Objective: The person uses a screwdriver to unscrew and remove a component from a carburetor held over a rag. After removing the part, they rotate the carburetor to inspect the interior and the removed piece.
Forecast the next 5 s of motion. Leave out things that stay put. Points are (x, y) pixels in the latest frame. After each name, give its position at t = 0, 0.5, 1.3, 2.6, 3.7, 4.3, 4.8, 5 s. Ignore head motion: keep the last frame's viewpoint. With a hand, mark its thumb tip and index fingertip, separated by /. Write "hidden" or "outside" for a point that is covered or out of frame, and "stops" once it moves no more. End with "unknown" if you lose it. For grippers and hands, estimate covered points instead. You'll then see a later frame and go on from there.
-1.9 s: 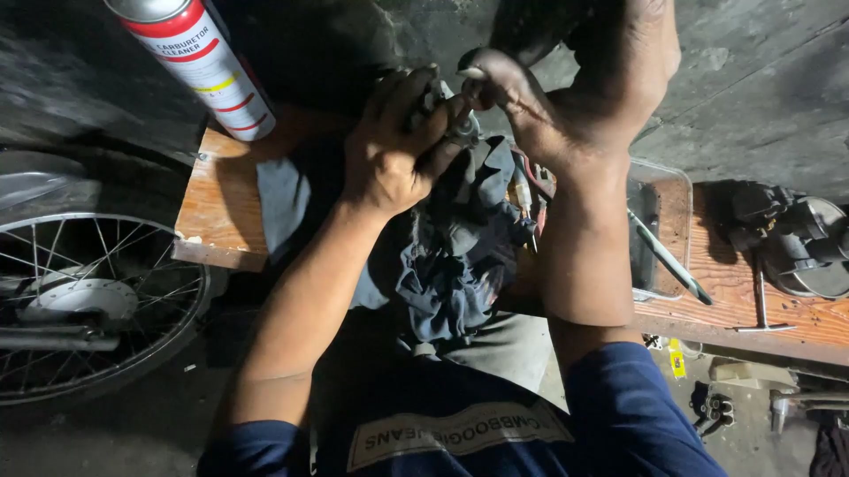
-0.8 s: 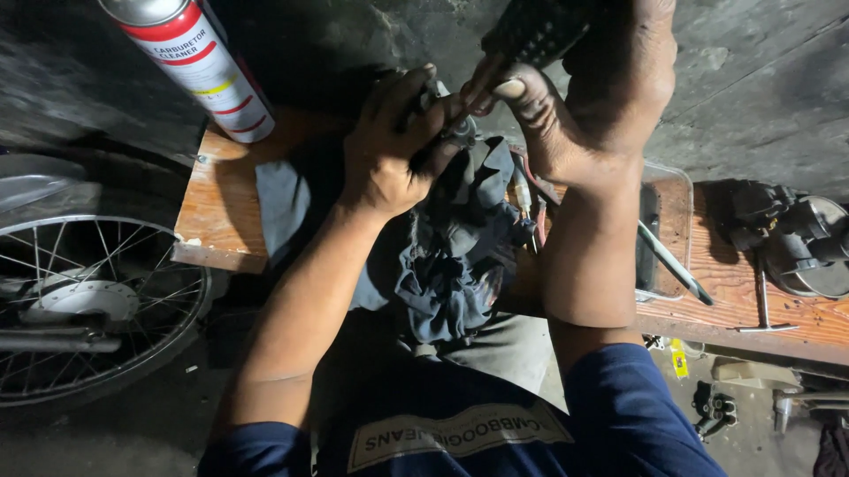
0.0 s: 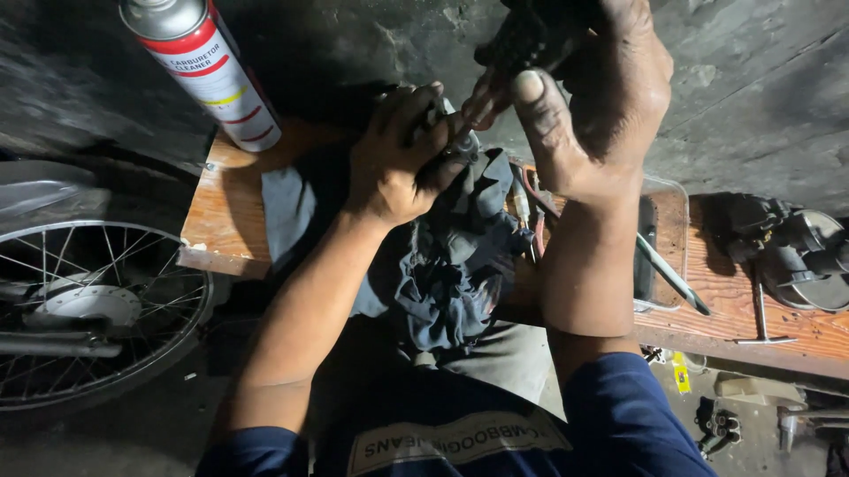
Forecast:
right hand: (522, 73)/outside (519, 67)/outside (494, 89)/outside (520, 65)/outside (516, 79)/outside (515, 70)/(579, 10) (517, 82)/(578, 5) (524, 82)/outside

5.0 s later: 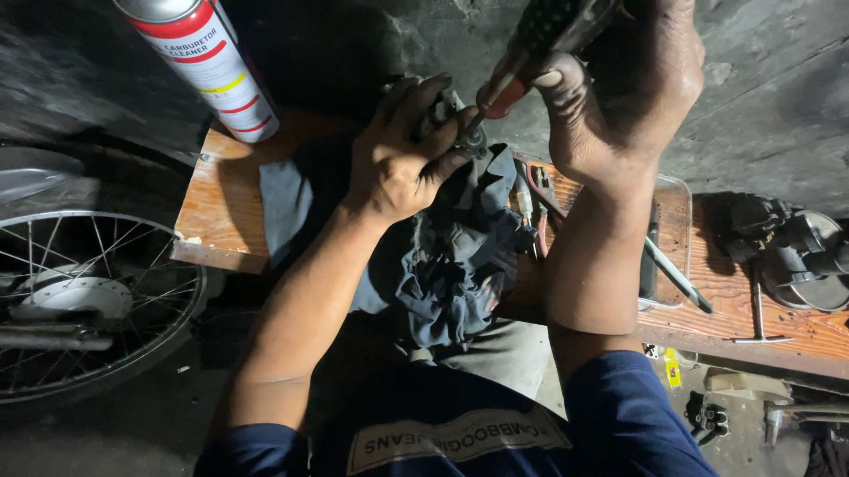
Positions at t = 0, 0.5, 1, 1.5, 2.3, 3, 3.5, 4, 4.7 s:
right hand: (547, 77)/outside (520, 66)/outside (554, 77)/outside (521, 95)/outside (548, 48)/outside (534, 55)/outside (521, 70)/outside (514, 88)/outside (531, 66)/outside

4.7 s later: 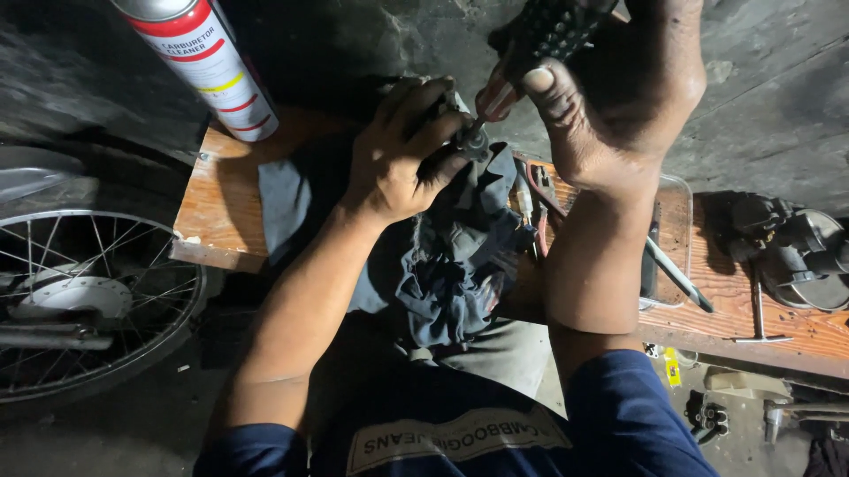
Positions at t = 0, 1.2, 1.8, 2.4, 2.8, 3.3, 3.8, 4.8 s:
right hand: (529, 65)/outside (508, 75)/outside (510, 97)/outside (497, 88)/outside (524, 67)/outside (515, 94)/outside (495, 75)/(596, 12) (514, 95)/outside

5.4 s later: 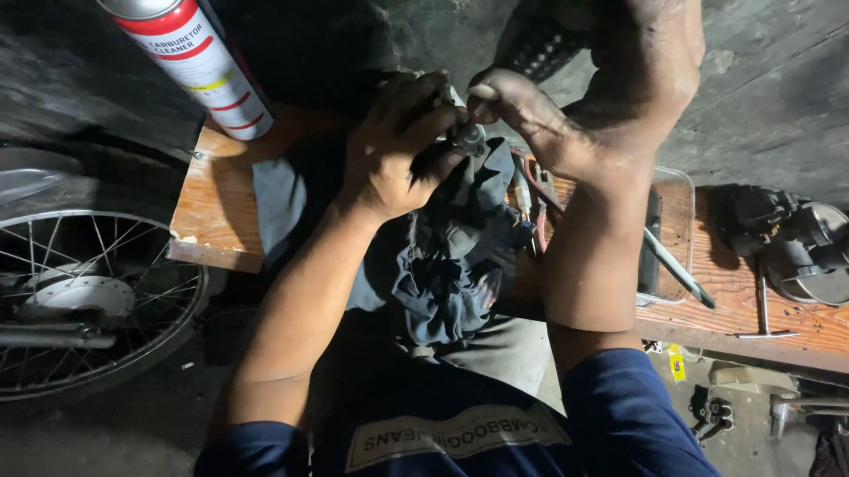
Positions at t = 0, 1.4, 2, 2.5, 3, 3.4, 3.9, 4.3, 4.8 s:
right hand: (488, 77)/outside (519, 82)/outside (488, 79)/outside (559, 75)/(572, 15) (489, 74)/outside (530, 74)/(544, 23) (478, 61)/outside (531, 64)/(554, 4) (493, 70)/(584, 31)

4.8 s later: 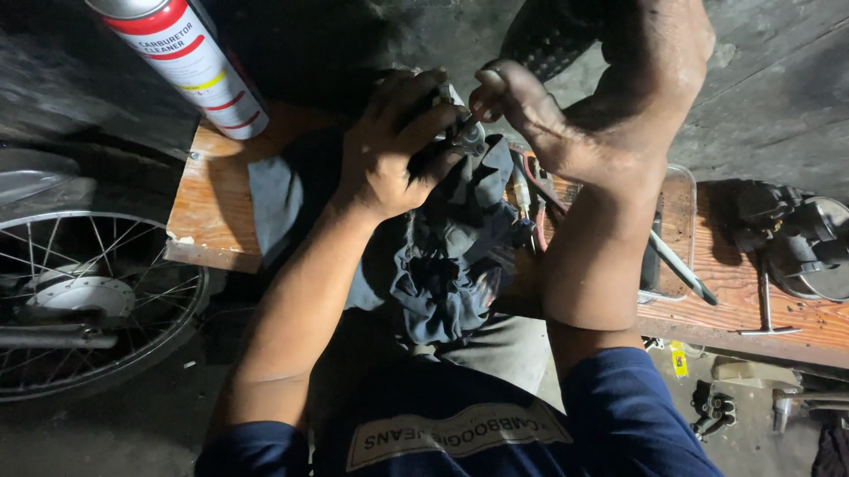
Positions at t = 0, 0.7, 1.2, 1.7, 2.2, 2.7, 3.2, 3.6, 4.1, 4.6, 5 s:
right hand: (486, 66)/(579, 25) (535, 60)/(572, 23) (479, 47)/(556, 1) (520, 63)/outside (476, 81)/outside (500, 51)/(549, 17) (488, 52)/outside (521, 64)/(537, 6) (467, 77)/(574, 26) (511, 54)/(541, 8) (518, 70)/(576, 42)

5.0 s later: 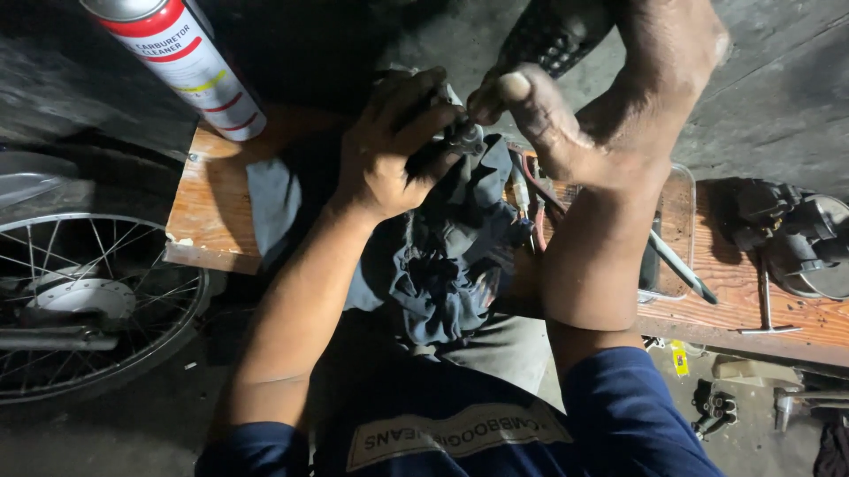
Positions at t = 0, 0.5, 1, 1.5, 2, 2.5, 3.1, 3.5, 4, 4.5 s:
right hand: (513, 70)/(572, 42) (468, 59)/(551, 22) (518, 63)/(514, 28) (476, 68)/outside (517, 64)/(539, 51) (488, 70)/(586, 18) (460, 70)/(538, 2) (513, 74)/(527, 6) (496, 88)/(588, 8) (480, 55)/(560, 15)

